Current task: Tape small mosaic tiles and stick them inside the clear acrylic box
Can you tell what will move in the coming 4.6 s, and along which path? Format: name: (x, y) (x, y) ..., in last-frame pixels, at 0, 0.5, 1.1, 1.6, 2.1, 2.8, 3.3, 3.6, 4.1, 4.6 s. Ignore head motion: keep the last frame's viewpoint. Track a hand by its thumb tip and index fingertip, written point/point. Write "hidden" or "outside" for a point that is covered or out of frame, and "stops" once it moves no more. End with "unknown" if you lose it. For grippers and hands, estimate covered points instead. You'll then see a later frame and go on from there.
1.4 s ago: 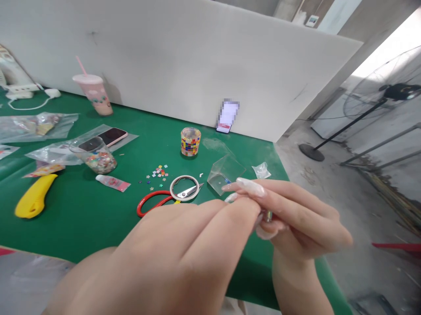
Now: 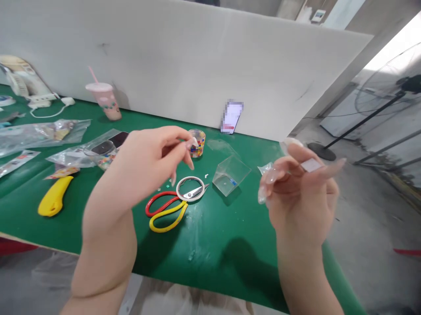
small red mosaic tile with tape: (311, 165) (295, 168) (291, 159) (277, 165) (265, 190) (253, 186) (246, 178) hidden hidden hidden
left hand: (187, 148)/(195, 155) (208, 172)/(206, 168) (217, 157)/(210, 164) (272, 183)/(259, 175) unknown
right hand: (323, 162)/(288, 149) (306, 163)/(272, 154) (296, 156)/(271, 148) (270, 165)/(260, 148) (266, 197)/(238, 176) (251, 182)/(252, 160) (314, 178)/(261, 144) (290, 254)/(258, 151) (208, 304)/(217, 153) (237, 205)/(243, 150)

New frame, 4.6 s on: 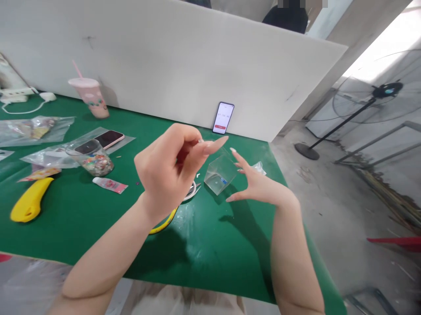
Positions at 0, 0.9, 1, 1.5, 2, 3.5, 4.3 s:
clear acrylic box: (220, 173) (224, 186) (228, 172) (238, 171) (225, 182) (220, 183) (219, 188)
left hand: (216, 133)/(203, 156) (260, 176)/(235, 179) (256, 169)/(229, 174) (248, 162)/(221, 172) (227, 149)/(210, 166) (212, 141)/(203, 165) (211, 140)/(205, 170)
right hand: (227, 203)/(233, 150) (220, 163)/(214, 159) (228, 161)/(216, 155) (247, 174)/(223, 146) (233, 168)/(211, 158) (231, 164)/(209, 160) (239, 171)/(208, 160)

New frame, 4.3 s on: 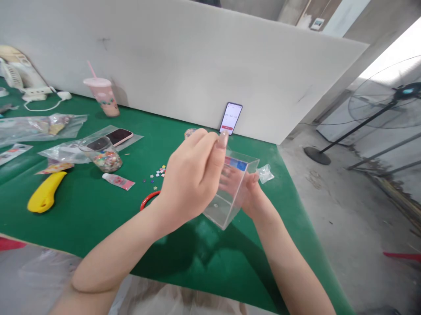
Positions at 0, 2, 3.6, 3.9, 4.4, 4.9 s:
clear acrylic box: (230, 189) hidden hidden (233, 202) (236, 210) (238, 204)
small red mosaic tile with tape: hidden hidden hidden (259, 217) (272, 252) (272, 252)
left hand: (222, 138)/(215, 170) (257, 209)/(247, 205) (258, 176)/(248, 189) (232, 213)/(229, 187) (216, 196)/(215, 183) (156, 172)/(149, 168)

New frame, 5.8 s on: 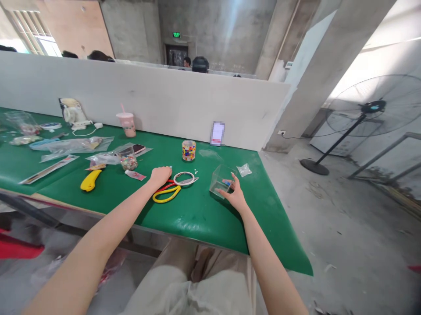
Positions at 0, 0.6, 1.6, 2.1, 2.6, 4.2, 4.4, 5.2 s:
small pale mosaic tile: hidden (195, 191) (208, 195) (201, 193) (200, 198) (203, 181) (204, 181) (205, 177)

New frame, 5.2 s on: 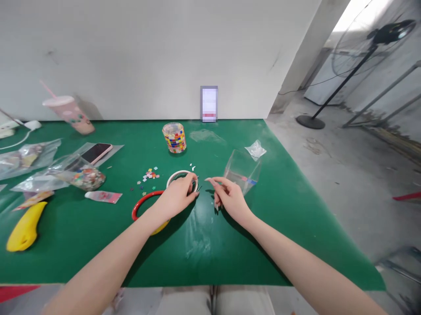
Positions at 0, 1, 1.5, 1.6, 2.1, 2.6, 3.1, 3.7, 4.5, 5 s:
small pale mosaic tile: (208, 179) (205, 185) (209, 186) (209, 188) hidden hidden hidden hidden hidden hidden
thin white tape roll: (181, 180) (186, 181) (192, 183) (192, 182) (186, 188) (191, 194) (190, 195) (189, 198) (190, 201) (191, 201)
left hand: (199, 192)/(196, 184) (199, 188)/(205, 183) (201, 189)/(207, 190) (203, 189)/(207, 191) (200, 182)/(196, 196) (203, 189)/(202, 198) (203, 189)/(201, 201) (205, 195)/(197, 206) stops
right hand: (208, 181)/(205, 186) (209, 190)/(202, 189) (210, 189)/(206, 193) (210, 191)/(206, 195) (220, 176)/(212, 193) (218, 181)/(214, 191) (215, 188)/(207, 193) (213, 191)/(204, 201) (213, 194)/(211, 194) (212, 194)/(210, 198)

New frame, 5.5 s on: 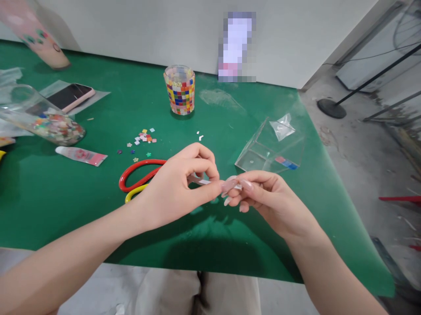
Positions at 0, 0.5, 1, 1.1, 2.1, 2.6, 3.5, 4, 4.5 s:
left hand: (219, 180)/(211, 193) (218, 180)/(211, 192) (220, 180)/(214, 192) (219, 179)/(215, 191) (219, 177)/(218, 193) (220, 180)/(216, 193) (218, 176)/(214, 191) (218, 177)/(213, 195) (213, 176)/(202, 196)
right hand: (237, 181)/(231, 185) (237, 181)/(230, 185) (233, 182)/(230, 185) (234, 182)/(230, 183) (233, 177)/(227, 180) (232, 178)/(228, 181) (232, 177)/(226, 175) (234, 180)/(248, 168) (247, 198)/(259, 198)

